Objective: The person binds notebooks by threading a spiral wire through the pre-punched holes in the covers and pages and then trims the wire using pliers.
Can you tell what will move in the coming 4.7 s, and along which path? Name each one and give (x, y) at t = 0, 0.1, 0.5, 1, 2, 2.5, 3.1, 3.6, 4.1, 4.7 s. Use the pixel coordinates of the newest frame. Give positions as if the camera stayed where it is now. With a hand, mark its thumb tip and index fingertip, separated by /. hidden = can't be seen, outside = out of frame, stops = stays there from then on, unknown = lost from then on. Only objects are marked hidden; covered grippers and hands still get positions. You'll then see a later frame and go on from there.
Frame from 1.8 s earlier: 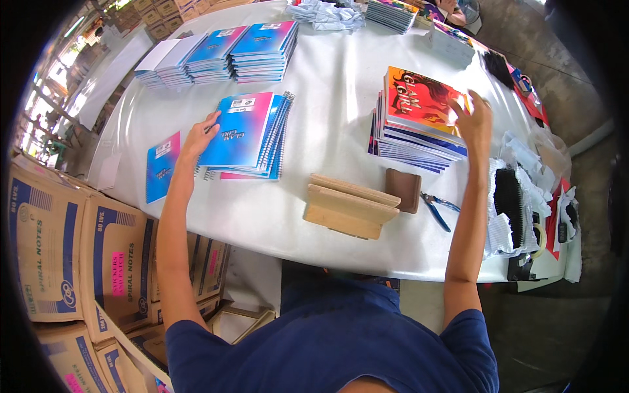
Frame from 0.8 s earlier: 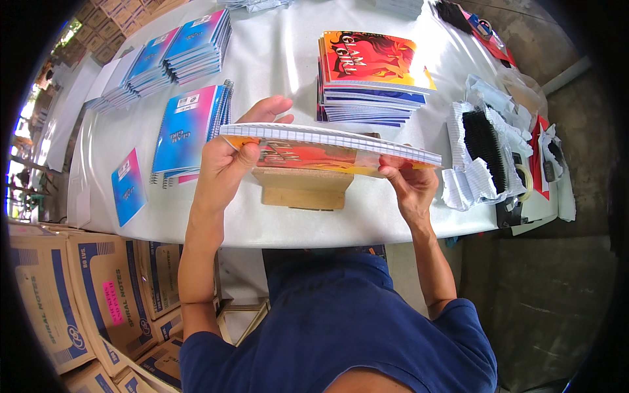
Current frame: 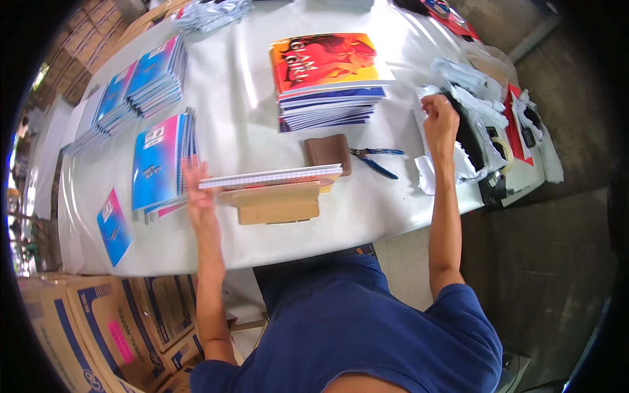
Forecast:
black spiral wire: hidden hidden hidden (381, 160) (361, 176) (369, 173) (354, 167) (349, 169) (333, 167) (323, 159)
brown leather pad: (327, 154) (327, 154) (327, 154) (327, 154) (335, 152) (330, 158) (351, 147) (320, 156) (289, 156) (306, 206)
left hand: (202, 201)/(186, 160) (190, 199)/(172, 160) (179, 190)/(154, 164) (327, 180)/(325, 136) (338, 189)/(336, 134) (328, 184)/(311, 110) (311, 184)/(292, 111) (295, 186)/(276, 116) (278, 183)/(252, 118) (269, 182)/(262, 145)
right hand: (425, 115)/(419, 107) (432, 113)/(432, 110) (435, 109)/(437, 106) (356, 161)/(350, 151) (334, 167)/(320, 144) (351, 163)/(334, 153) (363, 145)/(327, 149) (339, 151)/(310, 154) (312, 136)/(295, 147) (329, 217)/(298, 190)

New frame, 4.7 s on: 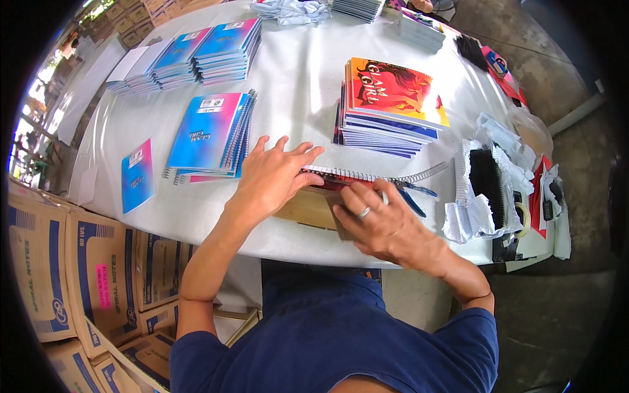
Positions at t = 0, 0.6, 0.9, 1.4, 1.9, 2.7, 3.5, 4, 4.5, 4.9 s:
Glam Girl notebook with orange and blue covers: (320, 180) (315, 184) (314, 183) (315, 186) (317, 182) (302, 163) (294, 170) (208, 101) (205, 127) (204, 125)
Glam Girl notebook with orange and blue covers: (392, 88) (392, 88) (392, 88) (392, 88) (392, 88) (392, 88) (392, 88) (392, 88) (398, 91) (416, 93)
black spiral wire: (374, 179) (362, 184) (354, 186) (338, 184) (326, 177) (309, 172) (336, 185) (222, 102) (234, 124) (231, 127)
brown leather pad: (349, 216) (348, 162) (338, 165) (316, 167) (300, 156) (365, 170) stops
blue-handled pliers: (412, 194) (412, 194) (412, 194) (412, 194) (412, 194) (401, 187) (355, 227) (411, 186) (414, 193) (414, 193)
left hand: (315, 184)/(318, 149) (303, 186)/(299, 133) (301, 182)/(277, 119) (290, 176)/(243, 125) (279, 172)/(232, 126) (284, 208)/(285, 157) (311, 202)/(334, 171) (216, 137)/(207, 102) (253, 141)/(246, 110) (324, 115)/(307, 72)
right hand: (362, 232)/(345, 200) (371, 156)/(343, 157) (343, 169)/(329, 163) (326, 157)/(320, 157) (306, 149)/(304, 156) (395, 197)/(405, 171) (344, 233)/(350, 232) (406, 186)/(410, 178) (436, 103)/(442, 113) (453, 106)/(458, 111)

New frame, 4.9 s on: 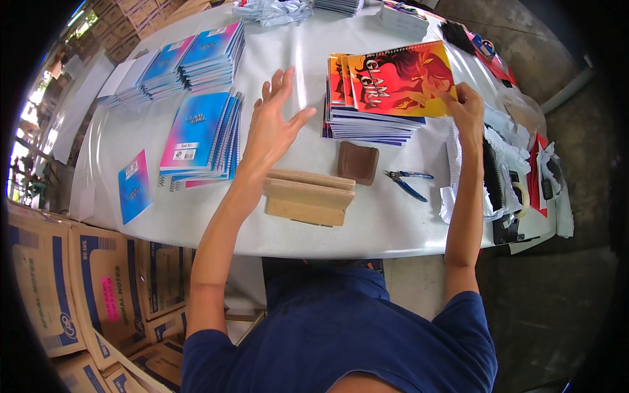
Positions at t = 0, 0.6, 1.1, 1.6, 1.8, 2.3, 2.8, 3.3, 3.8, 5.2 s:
Glam Girl notebook with orange and blue covers: (403, 81) (348, 170) (307, 182) stops
black spiral wire: hidden hidden hidden hidden hidden (423, 185) (418, 182) (407, 188) (407, 204) (402, 198)
brown leather pad: (358, 162) (358, 162) (358, 162) (358, 162) (358, 162) (358, 162) (358, 162) (358, 162) (358, 162) (376, 154)
left hand: (312, 110)/(292, 69) (291, 157)/(313, 129) (273, 197)/(253, 147) (236, 176)/(210, 139) (222, 166)/(201, 134) (357, 190)/(372, 152) (361, 187)/(370, 153) (352, 189)/(376, 159) (351, 201)/(379, 158) (357, 205)/(378, 153)
right hand: (441, 91)/(447, 96) (379, 194)/(383, 188) (372, 197)/(369, 170) (459, 151)/(463, 148) (471, 144)/(476, 144) (389, 182)/(389, 170) (388, 184)/(388, 173) (384, 193)/(383, 183) (383, 211)/(378, 203) (375, 167)/(365, 157)

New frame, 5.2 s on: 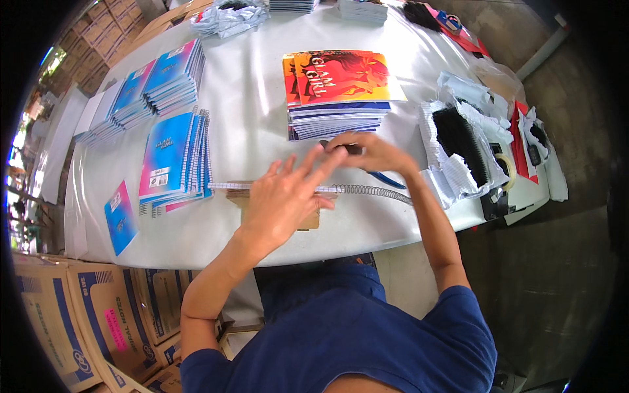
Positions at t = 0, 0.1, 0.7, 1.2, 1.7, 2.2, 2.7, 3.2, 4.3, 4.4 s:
Glam Girl notebook with orange and blue covers: (273, 191) (274, 189) (277, 188) (278, 186) (276, 188) (279, 187) (282, 187) (282, 186) (269, 178) (269, 178)
black spiral wire: (371, 191) (372, 186) (367, 189) (350, 183) (335, 181) (312, 180) (296, 183) (284, 180) (313, 180) (313, 180)
brown leather pad: (342, 149) (357, 164) (323, 168) (313, 167) (301, 163) (289, 156) (267, 167) (257, 161) (321, 165) (321, 165)
blue-handled pliers: (386, 178) (386, 178) (386, 178) (386, 178) (386, 178) (386, 178) (386, 178) (386, 178) (341, 227) (341, 227)
left hand: (328, 205)/(338, 149) (321, 197)/(322, 133) (316, 194)/(309, 130) (300, 194)/(287, 130) (282, 195)/(266, 131) (264, 194)/(240, 134) (249, 185)/(211, 143) (239, 181)/(217, 147) (296, 215)/(320, 183) (293, 214)/(319, 183)
right hand: (343, 163)/(333, 153) (362, 170)/(339, 160) (343, 172)/(322, 169) (339, 153)/(312, 163) (320, 157)/(297, 162) (288, 161)/(279, 165) (270, 158)/(267, 162) (261, 158)/(262, 158) (337, 236)/(329, 214) (337, 236)/(328, 214)

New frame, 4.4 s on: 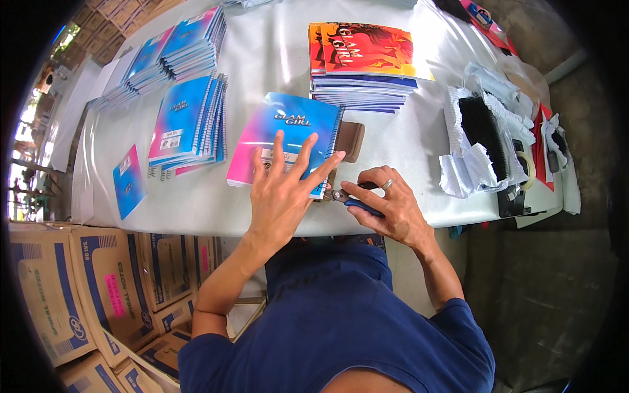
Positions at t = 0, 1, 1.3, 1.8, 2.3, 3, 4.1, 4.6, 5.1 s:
Glam Girl notebook with orange and blue covers: (285, 144) (160, 83) (181, 83) (158, 113) (183, 115) (178, 115) stops
Glam Girl notebook with orange and blue covers: (368, 48) (368, 48) (368, 48) (368, 48) (389, 55) (309, 140) (297, 147) stops
black spiral wire: (331, 150) (167, 83) (149, 77) (164, 140) hidden hidden hidden hidden hidden
blue-handled pliers: (358, 199) (401, 148) (413, 151) stops
left hand: (307, 184)/(338, 153) (155, 127)/(152, 88) (128, 139)/(117, 112) (142, 106)/(146, 95) (178, 105)/(167, 83) (241, 134)/(269, 93) (267, 162)/(238, 127) (228, 160)/(202, 126) (352, 149)/(354, 115)
right hand: (352, 211)/(345, 187) (399, 147)/(401, 134) (319, 133)/(340, 67) (189, 116)/(166, 110) (417, 57)/(429, 67) (359, 168)/(364, 156) (457, 122)/(462, 118) (475, 112)/(475, 112) (389, 143)/(385, 131)

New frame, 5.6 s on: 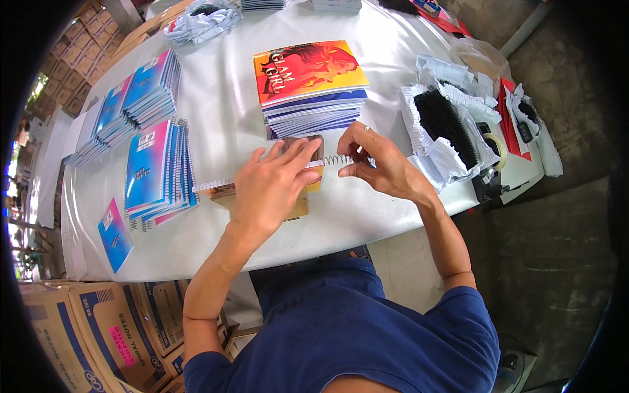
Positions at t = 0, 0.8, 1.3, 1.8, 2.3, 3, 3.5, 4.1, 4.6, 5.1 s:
Glam Girl notebook with orange and blue covers: (259, 181) (260, 184) (260, 183) (263, 182) (262, 182) (269, 178) (269, 176) (271, 176) (206, 166) (251, 170)
black spiral wire: (359, 158) (352, 180) (355, 186) (338, 174) (315, 172) (285, 173) (281, 171) (267, 172) (194, 146) (294, 169)
brown leather pad: (307, 147) (318, 166) (306, 165) (289, 162) (278, 157) (251, 150) (249, 147) (229, 163) (317, 160) (317, 160)
blue-handled pliers: (370, 164) (370, 164) (370, 164) (370, 164) (370, 164) (370, 164) (370, 164) (370, 164) (359, 165) (326, 222)
left hand: (318, 177)/(317, 146) (317, 190)/(307, 121) (302, 191)/(287, 121) (283, 190)/(265, 122) (268, 191)/(245, 126) (232, 183)/(192, 135) (229, 178)/(183, 137) (225, 179)/(189, 143) (124, 156)/(150, 130) (287, 209)/(286, 174)
right hand: (341, 166)/(339, 162) (341, 165)/(320, 159) (330, 163)/(304, 162) (310, 158)/(290, 159) (286, 150)/(276, 151) (251, 142)/(252, 151) (242, 139)/(255, 142) (221, 163)/(243, 161) (346, 176)/(339, 146) (337, 221)/(324, 201)

